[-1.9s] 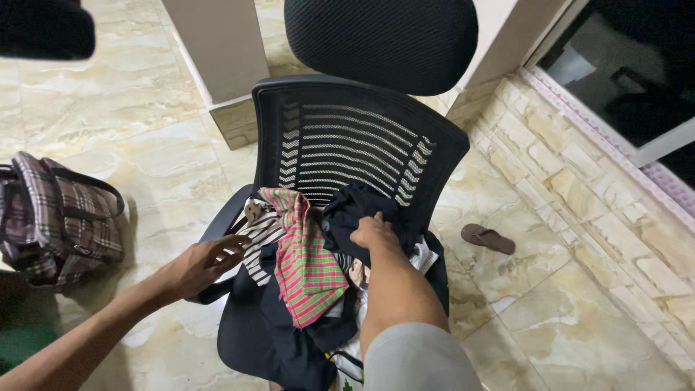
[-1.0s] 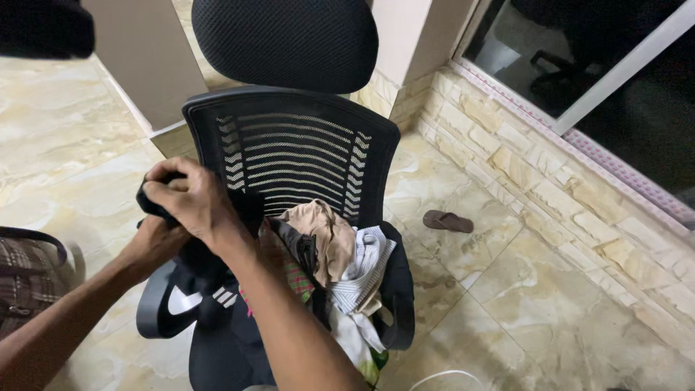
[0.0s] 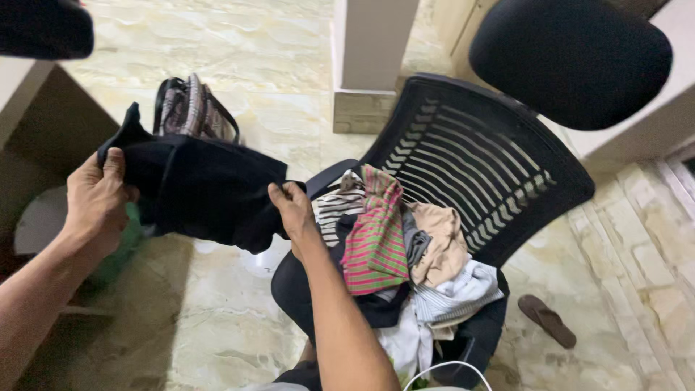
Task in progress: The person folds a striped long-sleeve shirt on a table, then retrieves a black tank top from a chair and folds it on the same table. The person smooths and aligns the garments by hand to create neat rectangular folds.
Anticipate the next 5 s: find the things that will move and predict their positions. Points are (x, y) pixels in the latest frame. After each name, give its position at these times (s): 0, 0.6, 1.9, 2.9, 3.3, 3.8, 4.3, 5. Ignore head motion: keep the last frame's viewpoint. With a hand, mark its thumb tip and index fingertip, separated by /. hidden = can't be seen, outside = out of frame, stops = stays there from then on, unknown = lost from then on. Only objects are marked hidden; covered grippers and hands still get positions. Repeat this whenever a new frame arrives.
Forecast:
black tank top: (201, 190) (60, 181) outside outside outside outside outside outside
left hand: (116, 151)/(136, 163) outside outside outside outside outside outside unknown
right hand: (268, 185)/(272, 199) outside outside outside outside outside outside outside

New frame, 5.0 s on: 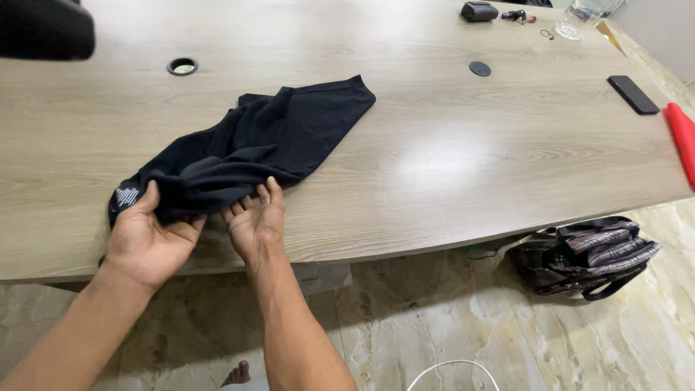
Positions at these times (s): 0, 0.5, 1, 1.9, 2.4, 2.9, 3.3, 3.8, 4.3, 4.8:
black tank top: (244, 147) (250, 169) (216, 152) (222, 105) (232, 154) (256, 153) (230, 157) (228, 161) (222, 158) (227, 160)
left hand: (146, 182)/(174, 175) (124, 181)/(150, 177) (333, 154)/(351, 147) (171, 140)/(167, 148) (123, 225)/(119, 231) (169, 206)/(173, 200) (100, 177)/(118, 185) (47, 221)/(63, 233) (78, 196)/(64, 181) (207, 249)/(187, 218)
right hand: (268, 181)/(247, 180) (312, 150)/(302, 141) (373, 128)/(368, 121) (374, 144)/(385, 138) (397, 189)/(407, 183) (249, 216)/(252, 193) (244, 240)/(244, 217) (248, 235)/(250, 211) (239, 242)/(244, 211) (314, 220)/(335, 192)

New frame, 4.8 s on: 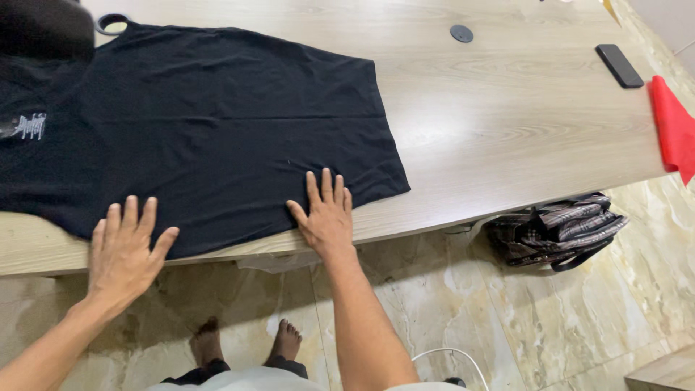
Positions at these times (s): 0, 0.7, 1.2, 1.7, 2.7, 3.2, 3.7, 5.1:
black tank top: (190, 136) (205, 140) (221, 143) (234, 142) (206, 133) (205, 127) (215, 133) (220, 138)
left hand: (173, 234)/(149, 199) (235, 263)/(233, 220) (238, 265)/(241, 227) (249, 267)/(259, 232) unknown
right hand: (290, 202)/(313, 171) (391, 175)/(400, 176) (411, 185)/(404, 179) (412, 199)/(433, 187) (403, 195)/(428, 186) (273, 158)/(286, 133) (362, 124)/(381, 112) (332, 60)/(341, 48)

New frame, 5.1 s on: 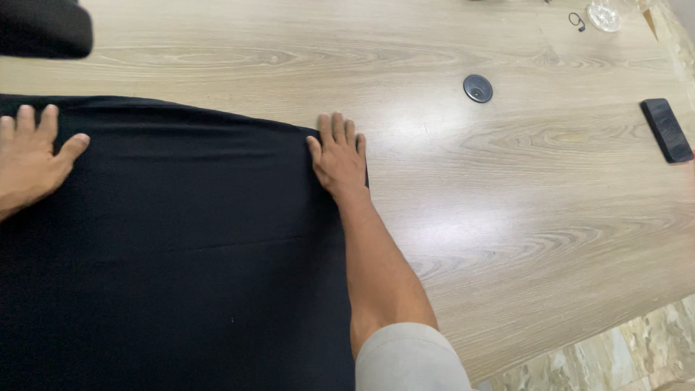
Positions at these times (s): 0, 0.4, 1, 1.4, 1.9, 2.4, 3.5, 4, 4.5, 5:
black tank top: (147, 261) (148, 253) (139, 251) (149, 252) (151, 251) (144, 260) (131, 280) stops
left hand: (83, 139)/(41, 111) (194, 176)/(186, 141) (192, 176)/(185, 141) (189, 161)/(181, 126) (139, 154)/(126, 124) (99, 160)/(68, 129) (207, 320)/(209, 278) (83, 348)/(48, 312) outside/(93, 365) outside
right hand: (310, 138)/(325, 114) (327, 145)/(337, 141) (360, 130)/(356, 118) (254, 157)/(265, 125) (295, 145)/(315, 121) (342, 165)/(368, 148) (218, 310)/(237, 269) (337, 320)/(365, 287) (334, 390)/(353, 347) outside

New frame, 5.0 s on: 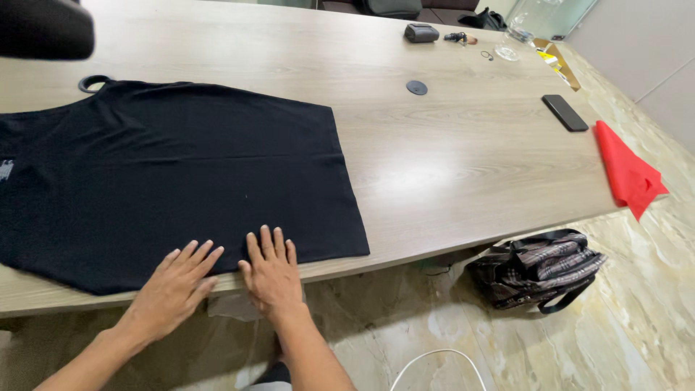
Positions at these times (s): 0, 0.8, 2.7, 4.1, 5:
left hand: (206, 280)/(206, 247) (147, 302)/(140, 267) (104, 161)/(89, 147) (136, 107)/(122, 107) (156, 179)/(145, 163)
right hand: (251, 259)/(262, 231) (270, 278)/(291, 246) (304, 130)/(323, 122) (291, 106)/(304, 97) (261, 156)/(274, 141)

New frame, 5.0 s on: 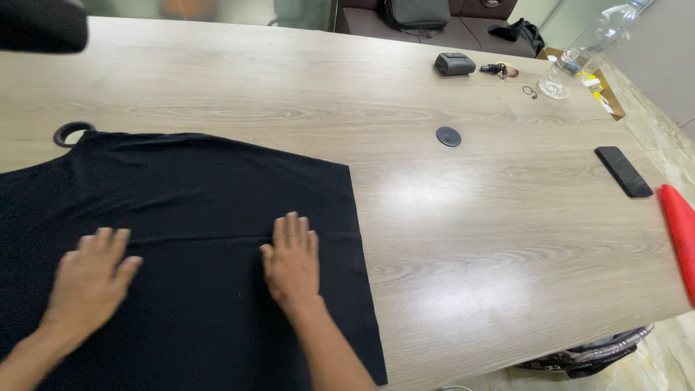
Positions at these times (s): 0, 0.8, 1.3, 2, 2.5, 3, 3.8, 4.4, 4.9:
left hand: (134, 266)/(123, 241) (221, 365)/(218, 320) outside/(53, 370) outside outside outside/(202, 380) outside/(140, 370) (116, 384)/(96, 367) (223, 278)/(216, 245)
right hand: (265, 244)/(282, 218) (250, 347)/(265, 307) (379, 362)/(401, 330) outside/(389, 383) outside/(414, 374) outside/(341, 373) (368, 384)/(386, 338) (370, 359)/(384, 318) (294, 274)/(312, 242)

